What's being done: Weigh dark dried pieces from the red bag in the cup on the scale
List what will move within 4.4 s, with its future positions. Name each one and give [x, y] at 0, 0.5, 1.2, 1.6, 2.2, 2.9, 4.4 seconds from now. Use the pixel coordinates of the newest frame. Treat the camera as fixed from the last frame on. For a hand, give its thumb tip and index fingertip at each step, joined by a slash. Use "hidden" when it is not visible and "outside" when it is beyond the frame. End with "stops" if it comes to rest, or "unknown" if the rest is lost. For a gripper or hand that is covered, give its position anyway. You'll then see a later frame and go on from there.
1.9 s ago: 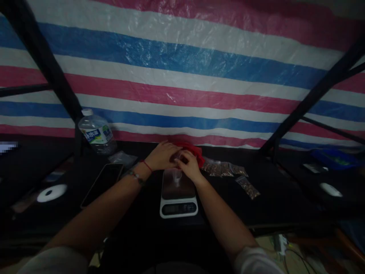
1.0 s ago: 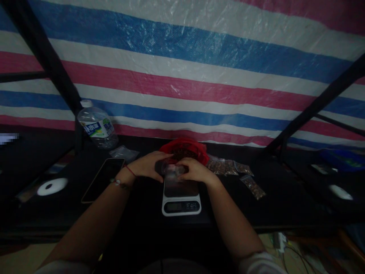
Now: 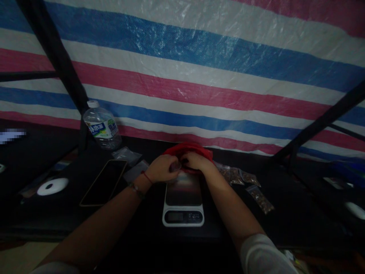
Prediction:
small clear plastic cup: [176, 167] [176, 157] [176, 158] [176, 158] [176, 157] [175, 157] [173, 155]
left hand: [179, 173]/[178, 168] [179, 158]/[179, 155] [180, 163]/[181, 156] [181, 163]/[181, 157] [178, 160]/[179, 154] [178, 160]/[179, 154] [174, 155]/[176, 151]

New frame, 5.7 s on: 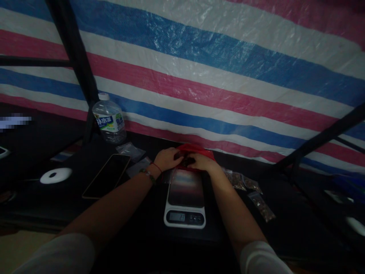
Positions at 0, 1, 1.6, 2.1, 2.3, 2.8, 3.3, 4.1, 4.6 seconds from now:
small clear plastic cup: [179, 156] [179, 157] [179, 154] [180, 157] [180, 157] [180, 158] [180, 156] [182, 153] [189, 185]
left hand: [182, 158]/[181, 154] [184, 161]/[183, 158] [182, 157]/[183, 149] [183, 161]/[184, 156] [185, 161]/[184, 157] [184, 161]/[186, 157] [181, 160]/[187, 151] [186, 158]/[191, 144] [178, 190]/[187, 164]
right hand: [189, 167]/[185, 163] [183, 157]/[178, 156] [184, 165]/[182, 158] [188, 153]/[184, 151] [184, 156]/[180, 153] [187, 154]/[184, 155] [184, 156]/[180, 152] [197, 159]/[191, 158] [201, 167]/[195, 165]

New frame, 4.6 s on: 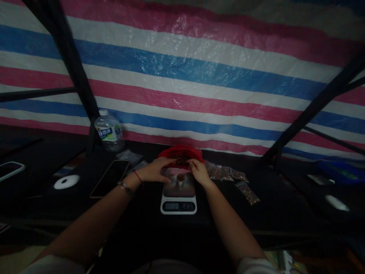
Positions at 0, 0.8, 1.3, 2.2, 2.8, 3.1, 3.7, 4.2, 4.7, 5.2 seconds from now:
small clear plastic cup: [180, 179] [180, 179] [180, 179] [180, 179] [180, 179] [180, 179] [180, 177] [177, 169] stops
left hand: [171, 183]/[178, 161] [179, 169]/[179, 157] [181, 168]/[183, 154] [168, 157]/[165, 149] [168, 158]/[166, 151] [168, 158]/[167, 151] [180, 185]/[181, 175] [179, 174]/[177, 166] [177, 172]/[174, 163] [175, 171]/[173, 164]
right hand: [191, 163]/[186, 163] [187, 159]/[182, 158] [176, 165]/[173, 161] [182, 164]/[179, 162] [184, 158]/[181, 157] [185, 160]/[182, 159] [183, 162]/[181, 159] [184, 162]/[182, 162] [180, 165]/[176, 164] [178, 168]/[174, 168]

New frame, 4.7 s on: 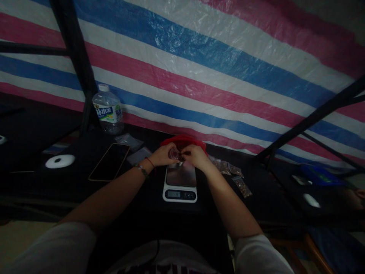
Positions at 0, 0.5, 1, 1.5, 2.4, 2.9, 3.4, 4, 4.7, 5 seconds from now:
left hand: [180, 162]/[177, 152] [179, 161]/[176, 153] [178, 160]/[176, 153] [177, 158]/[176, 151] [173, 154]/[174, 150] [178, 156]/[177, 154] [180, 156]/[178, 155] [176, 155]/[175, 156] [178, 162]/[177, 159] [181, 160]/[179, 160]
right hand: [184, 156]/[180, 154] [182, 159]/[178, 157] [190, 156]/[185, 154] [191, 154]/[187, 152] [187, 159]/[184, 158] [193, 156]/[189, 155] [193, 157]/[188, 156] [188, 162]/[184, 161] [187, 167]/[183, 165] [187, 167]/[183, 166]

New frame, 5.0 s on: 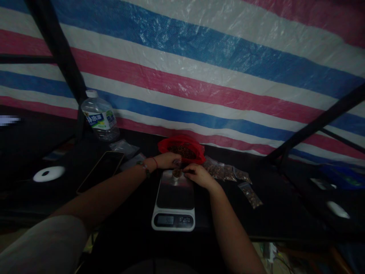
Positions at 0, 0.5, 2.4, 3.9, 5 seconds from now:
small clear plastic cup: [176, 175] [176, 175] [176, 175] [176, 175] [180, 166]
right hand: [185, 175]/[181, 173] [185, 175]/[181, 173] [189, 166]/[186, 165] [167, 156]/[165, 153] [180, 170]/[181, 162]

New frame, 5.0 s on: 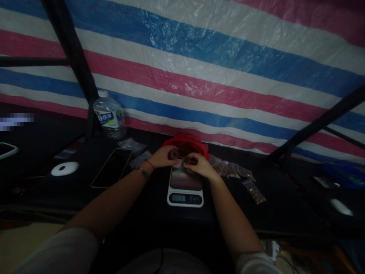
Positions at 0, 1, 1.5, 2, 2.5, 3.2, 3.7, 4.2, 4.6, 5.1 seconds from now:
small clear plastic cup: [186, 162] [183, 154] [188, 164] [187, 164] [187, 164] [187, 164] [187, 164] [186, 165] [184, 157] [180, 150]
left hand: [180, 163]/[180, 154] [183, 163]/[182, 152] [172, 146]/[171, 141] [171, 147]/[171, 143] [172, 147]/[172, 148] [171, 150]/[173, 150] [172, 161]/[172, 159] [181, 169]/[183, 158] [188, 162]/[191, 158] [185, 154]/[184, 150]
right hand: [186, 166]/[186, 159] [184, 158]/[182, 148] [186, 169]/[184, 160] [181, 151]/[177, 150] [180, 154]/[176, 155] [185, 155]/[180, 153] [186, 153]/[182, 154] [185, 156]/[181, 154] [184, 154]/[182, 156] [187, 146]/[183, 146]

